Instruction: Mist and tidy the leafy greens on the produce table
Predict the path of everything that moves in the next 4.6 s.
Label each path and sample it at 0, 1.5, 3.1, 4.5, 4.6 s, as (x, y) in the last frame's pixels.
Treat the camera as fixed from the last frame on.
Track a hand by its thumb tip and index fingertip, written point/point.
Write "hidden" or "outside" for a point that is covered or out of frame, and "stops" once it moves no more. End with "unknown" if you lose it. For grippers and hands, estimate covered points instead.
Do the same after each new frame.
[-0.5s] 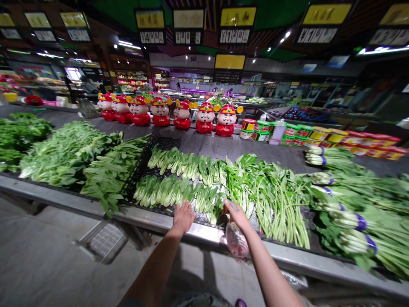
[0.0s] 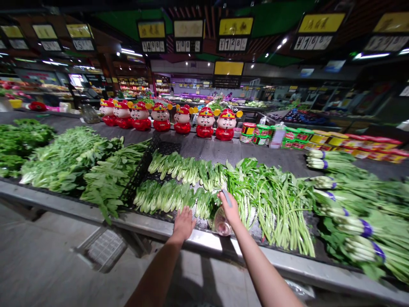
clear pink spray bottle: (223, 217) (215, 210) (241, 219) (277, 231) (281, 232)
left hand: (195, 219)/(192, 210) (195, 219)/(193, 210) (198, 218)/(196, 212) (221, 228)/(218, 221) (222, 229)/(218, 221)
right hand: (221, 193)/(217, 193) (207, 184)/(206, 189) (232, 190)/(231, 197) (260, 209)/(254, 211) (262, 209)/(256, 215)

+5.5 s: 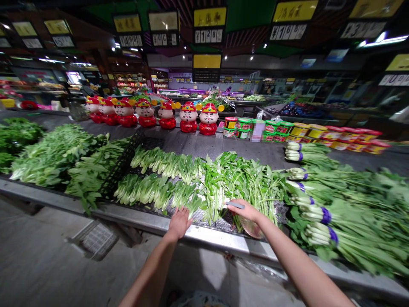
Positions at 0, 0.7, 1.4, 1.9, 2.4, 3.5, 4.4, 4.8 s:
clear pink spray bottle: (249, 223) (256, 223) (264, 225) (260, 216) (250, 212) (245, 202) (257, 207) (262, 209)
left hand: (193, 218)/(190, 211) (207, 217)/(205, 209) (209, 220)/(205, 211) (208, 220)/(204, 211) (208, 220)/(204, 211) (209, 221)/(205, 212) (215, 219)/(214, 213) (225, 222)/(221, 215)
right hand: (228, 207)/(230, 209) (238, 202)/(239, 211) (241, 209)/(243, 214) (244, 194)/(240, 194) (237, 185)/(239, 194) (237, 171)/(234, 182) unknown

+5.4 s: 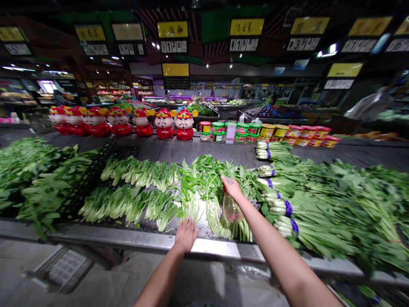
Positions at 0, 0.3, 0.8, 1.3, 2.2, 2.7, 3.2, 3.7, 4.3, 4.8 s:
clear pink spray bottle: (233, 204) (235, 201) (235, 205) (252, 211) (260, 212) (259, 213) (269, 217) (272, 218) (268, 227) (265, 229)

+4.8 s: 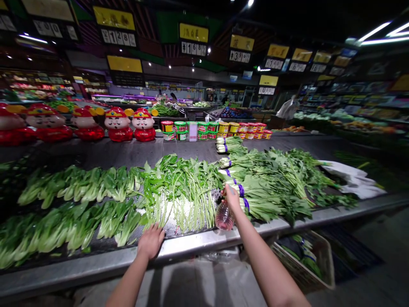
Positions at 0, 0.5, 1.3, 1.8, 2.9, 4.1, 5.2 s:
clear pink spray bottle: (224, 212) (219, 200) (201, 203) (195, 203) (230, 226) (232, 231) (237, 230)
right hand: (226, 184)/(223, 190) (215, 172)/(214, 180) (195, 174)/(195, 181) (192, 172)/(192, 181) (227, 199)/(222, 204) (231, 201)/(224, 199) (231, 201)/(227, 200)

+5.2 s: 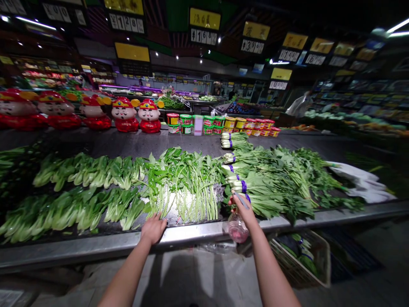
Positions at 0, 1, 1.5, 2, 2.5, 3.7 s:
clear pink spray bottle: (237, 223) (239, 250) (235, 245) (233, 244) hidden (199, 200)
right hand: (234, 195)/(229, 195) (231, 217)/(227, 224) (225, 215)/(222, 219) (218, 215)/(217, 223) unknown

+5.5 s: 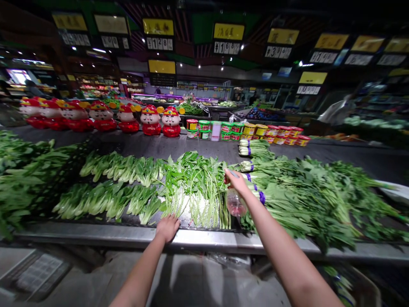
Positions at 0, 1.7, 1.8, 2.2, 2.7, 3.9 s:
clear pink spray bottle: (235, 198) hidden (253, 213) (253, 218) (252, 240) (247, 213)

